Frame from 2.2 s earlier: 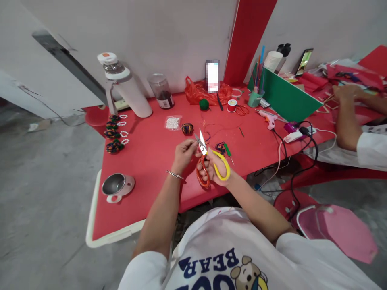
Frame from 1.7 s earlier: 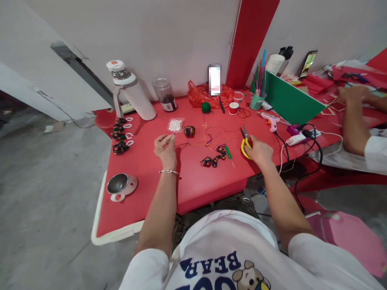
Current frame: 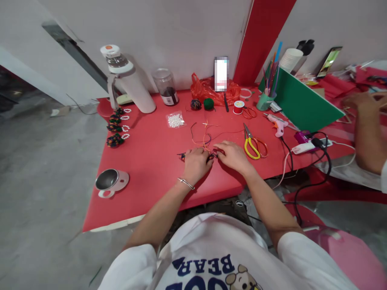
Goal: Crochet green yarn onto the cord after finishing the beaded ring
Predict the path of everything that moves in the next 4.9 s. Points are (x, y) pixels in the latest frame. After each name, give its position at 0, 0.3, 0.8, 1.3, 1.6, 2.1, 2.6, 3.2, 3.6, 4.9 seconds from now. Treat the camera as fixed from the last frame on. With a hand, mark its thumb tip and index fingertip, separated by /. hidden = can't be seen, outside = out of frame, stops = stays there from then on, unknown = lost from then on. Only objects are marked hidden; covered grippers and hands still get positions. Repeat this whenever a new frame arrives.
green handled crochet hook: (222, 156) (220, 156) (216, 160) (226, 146) (233, 146) stops
dark multicolored crocheted cord: (206, 156) (193, 154) (189, 155) (183, 152) (184, 155) (173, 152) (176, 150) (178, 151) stops
left hand: (211, 160)/(208, 161) (194, 157)/(196, 158) (193, 155)/(197, 154) (190, 151)/(193, 147) (189, 150)/(190, 143) (182, 146)/(179, 138) (181, 145)/(180, 140) (183, 148)/(185, 140) (184, 146)/(187, 143) (183, 146)/(179, 142)
right hand: (219, 152)/(213, 147) (225, 156)/(224, 155) (219, 162)/(222, 160) (229, 150)/(227, 147) (204, 149)/(199, 138) (197, 144)/(194, 142) (204, 135)/(202, 134) (203, 138)/(201, 131) (199, 140)/(196, 140) (193, 152)/(191, 152)

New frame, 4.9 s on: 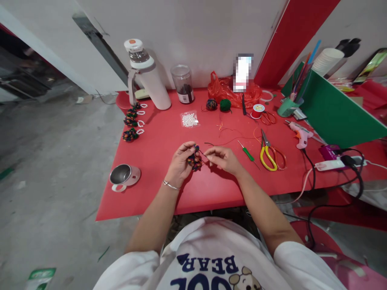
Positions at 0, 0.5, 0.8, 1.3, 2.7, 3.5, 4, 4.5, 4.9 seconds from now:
left hand: (197, 149)/(193, 144) (196, 149)/(193, 144) (199, 150)/(195, 145) (198, 150)/(192, 144) (187, 143)/(183, 146) (193, 147)/(185, 144) (204, 151)/(199, 148) (208, 156)/(200, 149) (201, 152)/(194, 141)
right hand: (207, 157)/(204, 156) (207, 154)/(202, 147) (207, 151)/(204, 152) (210, 157)/(206, 159) (236, 132)/(233, 139) (227, 135)/(230, 141) (206, 156)/(201, 149) (207, 151)/(210, 157) (206, 155)/(207, 159)

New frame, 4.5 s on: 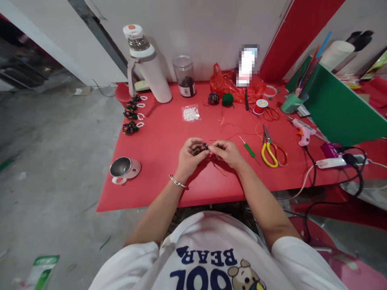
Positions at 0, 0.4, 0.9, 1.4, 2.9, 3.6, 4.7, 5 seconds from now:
dark multicolored crocheted cord: (200, 149) (197, 148) (205, 156) (205, 147) (211, 144) (210, 148) (211, 157) (215, 153)
left hand: (209, 151)/(201, 143) (202, 147)/(195, 135) (206, 146)/(210, 145) (206, 149)/(204, 144) (195, 140)/(192, 145) (196, 138)/(193, 145) (211, 153)/(208, 151) (213, 158)/(209, 148)
right hand: (208, 146)/(211, 152) (208, 149)/(208, 154) (217, 135)/(217, 140) (204, 148)/(205, 149) (213, 143)/(211, 141) (213, 153)/(208, 144) (215, 141)/(216, 146) (212, 142)/(215, 148)

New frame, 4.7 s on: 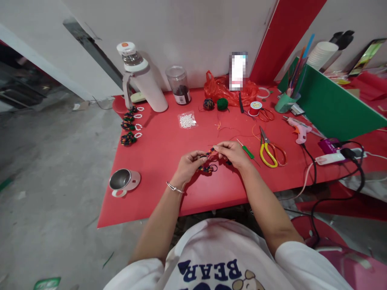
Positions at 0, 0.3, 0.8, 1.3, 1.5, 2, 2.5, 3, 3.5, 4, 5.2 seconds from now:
dark multicolored crocheted cord: (210, 162) (213, 158) (204, 160) (202, 158) (199, 156) (205, 164) (205, 156) (193, 150) (196, 154) (195, 155) (200, 148)
left hand: (210, 158)/(206, 156) (212, 163)/(207, 153) (203, 150)/(199, 154) (196, 147)/(191, 152) (194, 147)/(188, 153) (211, 163)/(205, 152) (208, 148)/(204, 149) (193, 138)/(194, 141) (201, 139)/(200, 143) (201, 139)/(199, 144) (189, 147)/(197, 147)
right hand: (212, 146)/(214, 151) (210, 147)/(213, 153) (208, 156)/(205, 154) (215, 146)/(215, 143) (216, 146)/(213, 150) (216, 148)/(209, 150) (211, 146)/(207, 135) (205, 141)/(206, 141) (203, 141)/(200, 135) (207, 142)/(197, 132) (211, 137)/(205, 137)

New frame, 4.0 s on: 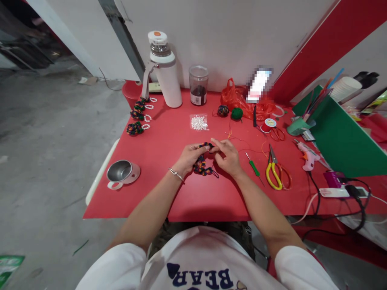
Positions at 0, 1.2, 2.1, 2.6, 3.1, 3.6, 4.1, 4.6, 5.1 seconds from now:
dark multicolored crocheted cord: (203, 161) (207, 153) (205, 158) (204, 153) (207, 150) stops
left hand: (213, 146)/(209, 151) (197, 150)/(204, 152) (205, 155)/(201, 159) (195, 151)/(201, 151) (203, 151)/(205, 155) (202, 153)/(206, 152) (202, 157)/(204, 156) (198, 156)/(201, 157) (201, 153)/(197, 158)
right hand: (217, 151)/(210, 139) (220, 145)/(214, 144) (211, 146)/(212, 144) (204, 144)/(211, 145) (207, 140)/(209, 141) (204, 146)/(209, 139) (207, 154)/(208, 144) (214, 153)/(213, 153) (216, 156)/(209, 150)

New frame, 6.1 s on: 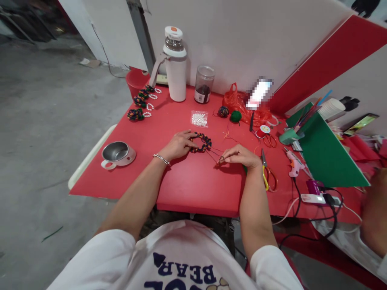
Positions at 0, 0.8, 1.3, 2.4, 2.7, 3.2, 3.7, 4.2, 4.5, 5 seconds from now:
left hand: (190, 145)/(199, 148) (195, 149)/(198, 147) (197, 138)/(200, 138) (198, 143)/(204, 138) (199, 143)/(201, 133) (205, 146)/(201, 132) (206, 148)/(200, 129) (207, 152)/(206, 137) (207, 152)/(206, 139) (207, 153)/(207, 142)
right hand: (223, 162)/(220, 163) (204, 146)/(198, 146) (200, 147)/(201, 149) (202, 147)/(198, 143) (202, 147)/(201, 141) (206, 150)/(205, 140) (202, 139)/(198, 136) (205, 133)/(204, 134) (205, 132)/(203, 134) (192, 133)/(191, 134)

